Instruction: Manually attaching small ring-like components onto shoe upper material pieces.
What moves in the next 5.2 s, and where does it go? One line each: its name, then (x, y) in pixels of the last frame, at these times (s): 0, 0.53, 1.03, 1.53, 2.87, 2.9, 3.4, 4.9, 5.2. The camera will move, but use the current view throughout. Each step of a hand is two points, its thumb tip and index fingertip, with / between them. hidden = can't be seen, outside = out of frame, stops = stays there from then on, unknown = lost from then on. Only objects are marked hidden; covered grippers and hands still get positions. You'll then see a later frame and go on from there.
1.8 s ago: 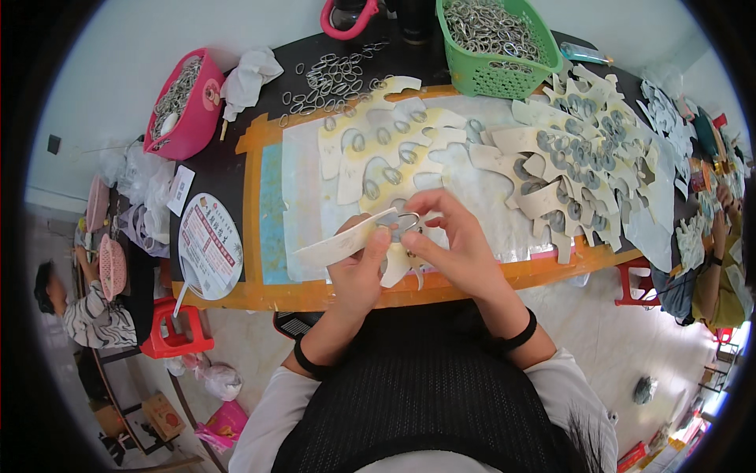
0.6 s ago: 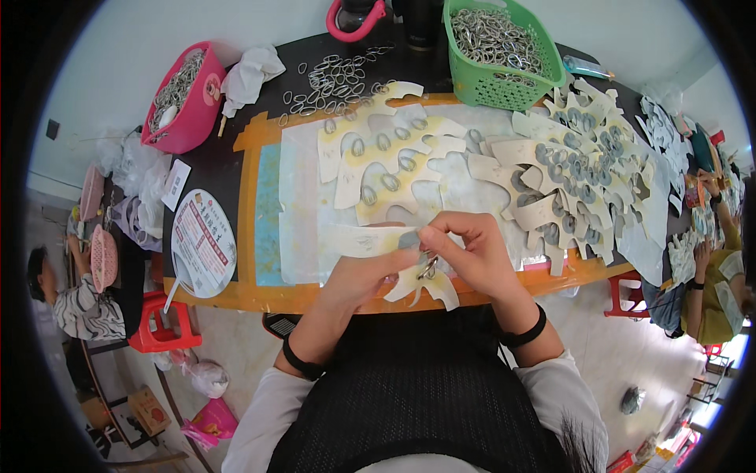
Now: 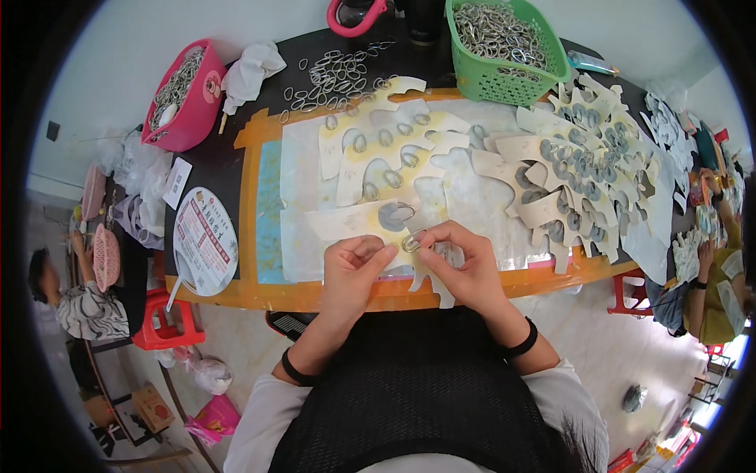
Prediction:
cream shoe upper piece with metal rings: (402, 236) (400, 243) (398, 247) (399, 250) (401, 277) (401, 278) (418, 281) (412, 281) (412, 280)
left hand: (394, 247)/(392, 247) (396, 249)/(387, 228) (394, 253)/(390, 242) (397, 262)/(385, 241) (397, 292)/(378, 257) (404, 286)/(393, 250) (409, 283)/(412, 281) (398, 294)/(401, 288) (394, 292)/(403, 279)
right hand: (427, 251)/(425, 243) (422, 250)/(422, 239) (420, 253)/(421, 243) (421, 256)/(421, 245) (426, 269)/(416, 264) (427, 268)/(417, 263) (445, 284)/(429, 271) (439, 300)/(420, 275) (438, 305)/(417, 284)

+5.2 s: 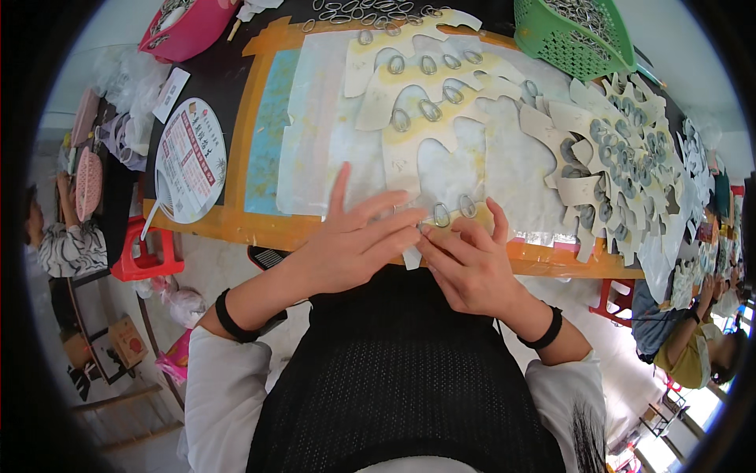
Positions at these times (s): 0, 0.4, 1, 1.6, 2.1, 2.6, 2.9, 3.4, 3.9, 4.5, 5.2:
cream shoe upper piece with metal rings: (418, 232) (414, 234) (411, 237) (421, 235) (422, 213) (404, 219) (392, 206) (400, 216) (390, 207) (396, 219) (438, 230)
left hand: (397, 241)/(410, 229) (392, 239)/(395, 236) (379, 262)/(394, 246) (392, 258)/(406, 241) (376, 239)/(335, 183) (410, 256)/(408, 255) (393, 220)/(404, 224) (397, 242)/(403, 218) (392, 224)/(395, 211) (398, 281)/(410, 257) (430, 230)/(441, 219)
right hand: (440, 264)/(424, 237) (435, 262)/(426, 240) (422, 261)/(430, 256) (450, 219)/(445, 191) (439, 210)/(454, 200) (419, 230)/(419, 239) (421, 229)/(415, 233) (423, 224)/(410, 214) (426, 225)/(432, 211) (441, 226)/(445, 220) (461, 242)/(456, 232)

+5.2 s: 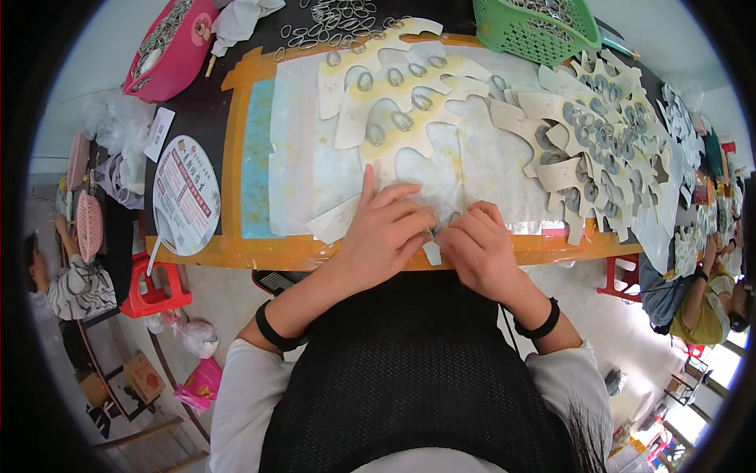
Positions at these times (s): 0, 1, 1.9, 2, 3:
left hand: (422, 236)/(431, 223) (418, 239)/(425, 236) (413, 240)/(416, 236) (413, 240)/(417, 235) (412, 242)/(407, 245)
right hand: (453, 242)/(447, 234) (456, 243)/(447, 228) (451, 243)/(439, 229) (451, 243)/(439, 228) (452, 234)/(430, 219)

